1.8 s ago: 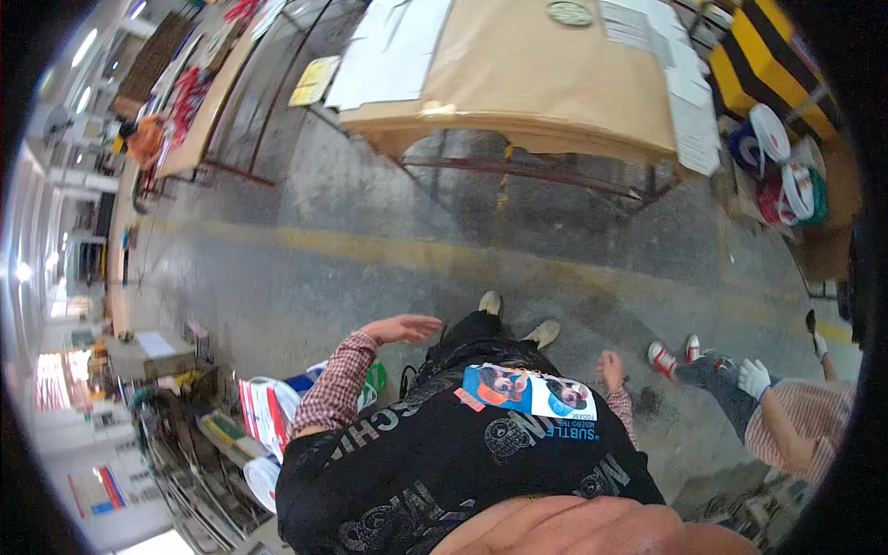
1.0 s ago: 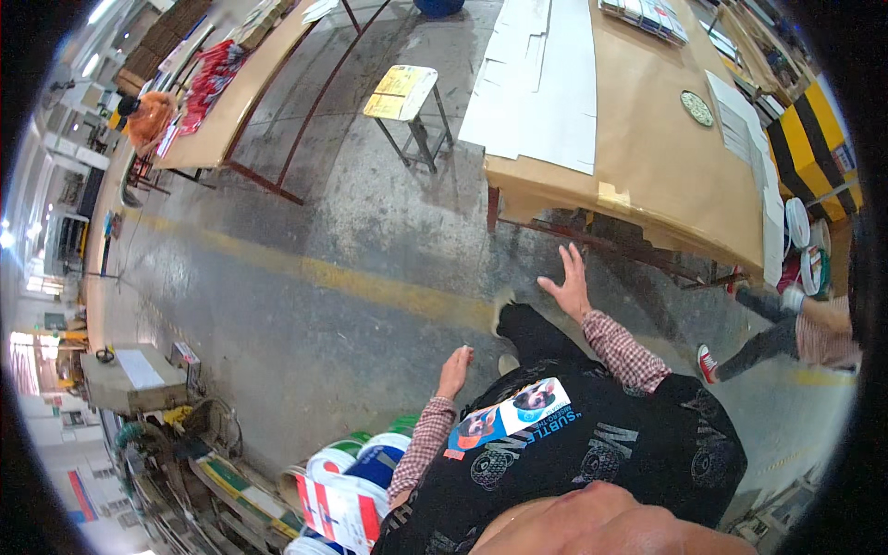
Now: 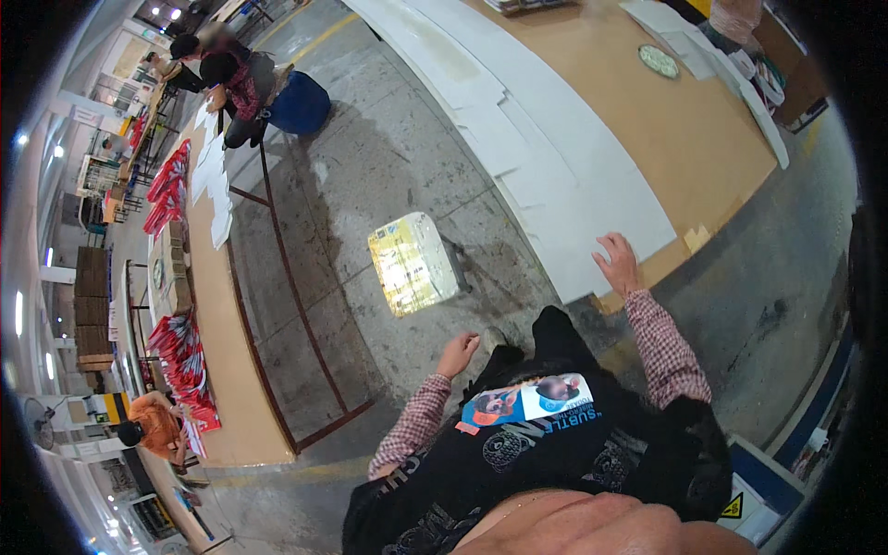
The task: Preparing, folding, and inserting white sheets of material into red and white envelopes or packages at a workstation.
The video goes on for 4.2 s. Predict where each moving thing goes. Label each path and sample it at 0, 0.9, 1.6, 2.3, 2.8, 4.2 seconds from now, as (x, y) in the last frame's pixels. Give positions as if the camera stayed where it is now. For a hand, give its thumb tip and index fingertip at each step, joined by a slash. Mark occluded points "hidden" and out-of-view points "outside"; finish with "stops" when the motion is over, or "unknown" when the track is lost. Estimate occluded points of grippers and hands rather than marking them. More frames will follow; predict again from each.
round tin of pale green coils: (659, 61) (659, 61) (659, 61) (643, 59) (595, 20) outside
left hand: (478, 339)/(476, 335) (559, 249)/(565, 240) (641, 99)/(641, 101) (642, 90)/(644, 89) (600, 55)/(603, 52) (505, 260)/(538, 260)
right hand: (594, 258)/(601, 241) (593, 250)/(595, 253) (594, 291)/(602, 295) (588, 294)/(600, 296) (596, 306)/(609, 311) (595, 286)/(610, 300)

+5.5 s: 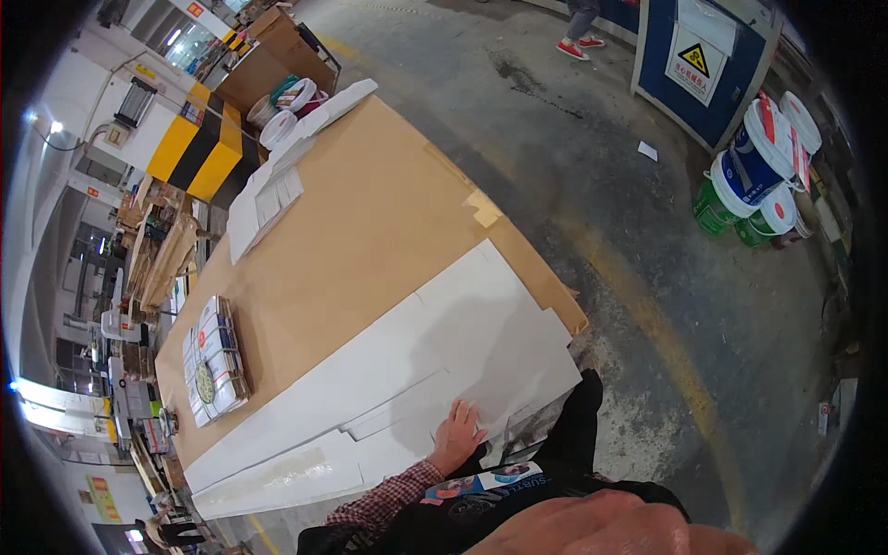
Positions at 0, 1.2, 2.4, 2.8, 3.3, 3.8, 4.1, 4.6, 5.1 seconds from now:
red and white carton blank: (479, 364) (484, 355) (510, 309) (522, 300) (517, 305) (523, 296) (519, 298) (521, 293) (587, 263)
left hand: (485, 431)/(476, 407) (479, 415)/(478, 398) (532, 370)/(520, 359) (541, 345)/(534, 340) (533, 389)/(528, 348) (498, 369)/(488, 364) (504, 366)/(492, 353) (561, 371)/(517, 338) (608, 359)/(588, 314)
right hand: (584, 432)/(586, 431) (592, 371)/(552, 356) (602, 295)/(602, 285) (596, 288)/(594, 252) (574, 329)/(555, 303) (573, 346)/(555, 316) (570, 341)/(555, 310) (574, 339)/(558, 307) (620, 267)/(617, 248)

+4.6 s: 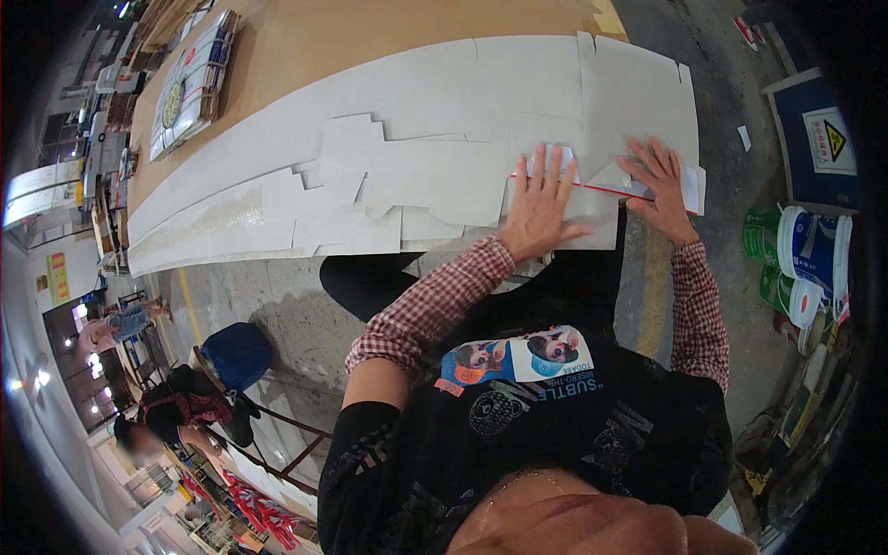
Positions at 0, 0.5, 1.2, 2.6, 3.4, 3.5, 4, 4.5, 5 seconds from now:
red and white carton blank: (590, 118) (669, 144) (590, 130) (530, 119) (548, 117) (544, 121) (529, 107) (546, 95) (560, 91)
left hand: (590, 225)/(565, 156) (642, 251)/(651, 188) (493, 172)/(491, 157) (378, 167)/(358, 170) (491, 178)/(470, 118) (494, 177)/(474, 121) (490, 157)/(483, 120) (533, 128)/(524, 96) (547, 137)/(539, 93)
right hand: (622, 201)/(622, 159) (703, 175)/(706, 158) (606, 147)/(614, 97) (476, 180)/(457, 151) (530, 177)/(516, 130) (530, 187)/(519, 136) (528, 195)/(514, 135) (631, 117)/(635, 94) (655, 107)/(657, 89)

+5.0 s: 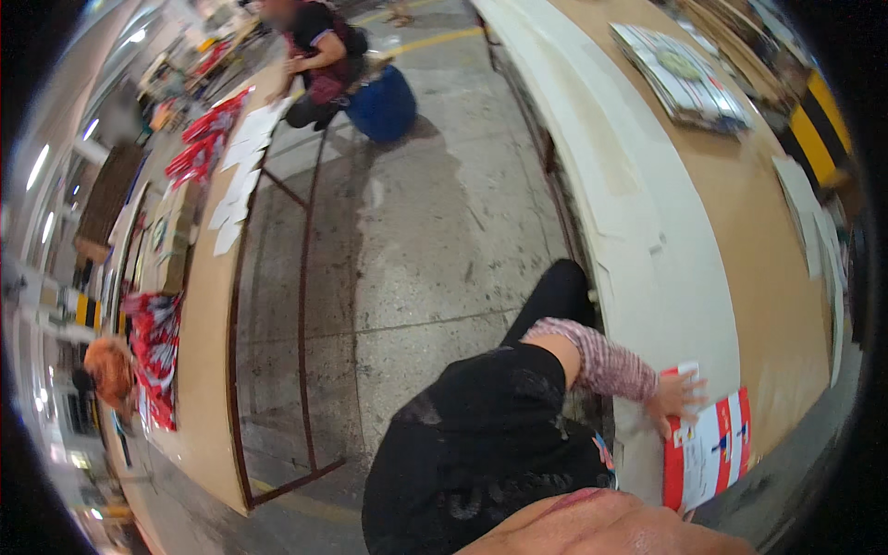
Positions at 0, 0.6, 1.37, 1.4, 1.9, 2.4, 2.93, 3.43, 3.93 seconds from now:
red and white carton blank: (705, 444) (742, 221) (737, 176) (737, 174) (711, 157) stops
red and white carton blank: hidden hidden hidden hidden hidden (664, 423) (663, 465) (680, 459) (680, 464)
left hand: (668, 437)/(696, 425) (713, 233)/(719, 221) (721, 198)/(725, 189) (723, 197)/(728, 187) (712, 240)/(729, 215) (622, 398)/(643, 394) (611, 452)/(636, 460) (637, 459)/(641, 453) (603, 452)/(641, 455)
right hand: (682, 503)/(691, 501) (726, 459)/(729, 446) (655, 527)/(667, 525) (656, 525)/(668, 524) (600, 518)/(642, 511) (609, 515)/(631, 494) (608, 551)/(629, 537) (642, 520)/(658, 524) (630, 491)/(654, 479)

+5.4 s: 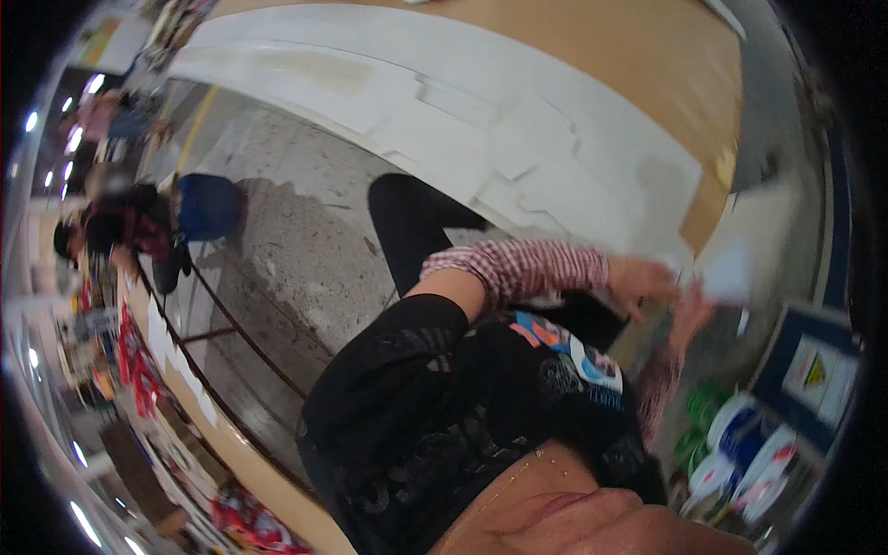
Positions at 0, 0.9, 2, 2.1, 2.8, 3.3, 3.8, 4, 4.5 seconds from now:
red and white carton blank: (721, 250) (656, 192) (640, 197) (635, 196) (649, 199) (643, 204) (649, 198) (656, 199) (662, 166)
left hand: (638, 327)/(674, 300) (581, 190)/(581, 180) (506, 147)/(480, 107) (501, 143)/(459, 126) (579, 218)/(599, 154) (582, 216)/(597, 168) (589, 193)/(606, 176) (594, 196)/(610, 182) (586, 189)/(611, 168)
right hand: (691, 282)/(700, 275) (629, 246)/(650, 214) (570, 210)/(573, 182) (570, 209)/(574, 180) (601, 226)/(617, 186) (591, 237)/(613, 195) (645, 238)/(661, 220) (685, 271)/(690, 262) (693, 212)/(697, 206)

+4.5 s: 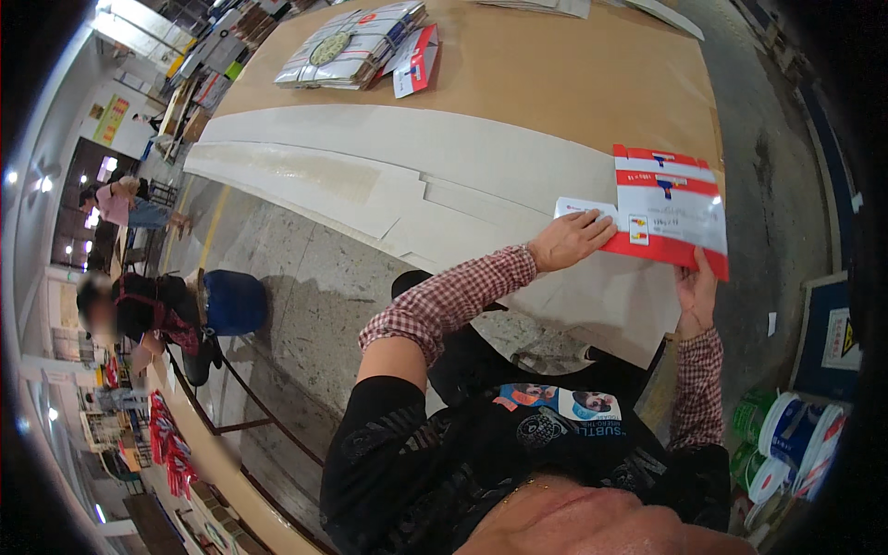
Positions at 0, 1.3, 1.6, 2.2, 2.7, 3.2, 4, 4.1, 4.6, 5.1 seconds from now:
red and white carton blank: (659, 211) (452, 72) stops
red and white carton blank: hidden hidden (614, 266) (673, 279) (683, 280) (684, 276) (680, 245) (658, 244) stops
left hand: (593, 251)/(613, 225) (568, 160)/(568, 138) (560, 273)/(573, 245) (618, 323)/(646, 311) (643, 331)/(661, 308) (624, 297)/(627, 275) (630, 336)/(653, 287) (594, 296)/(605, 248) (576, 295)/(599, 267) (579, 228)/(573, 222)
right hand: (697, 244)/(699, 235) (656, 387)/(661, 329) (670, 358)/(661, 333) (711, 372)/(714, 346) (668, 331)/(681, 300) (663, 338)/(674, 304) (666, 278)/(691, 247) (642, 286)/(648, 247) (655, 287)/(654, 250) (644, 289)/(653, 258)

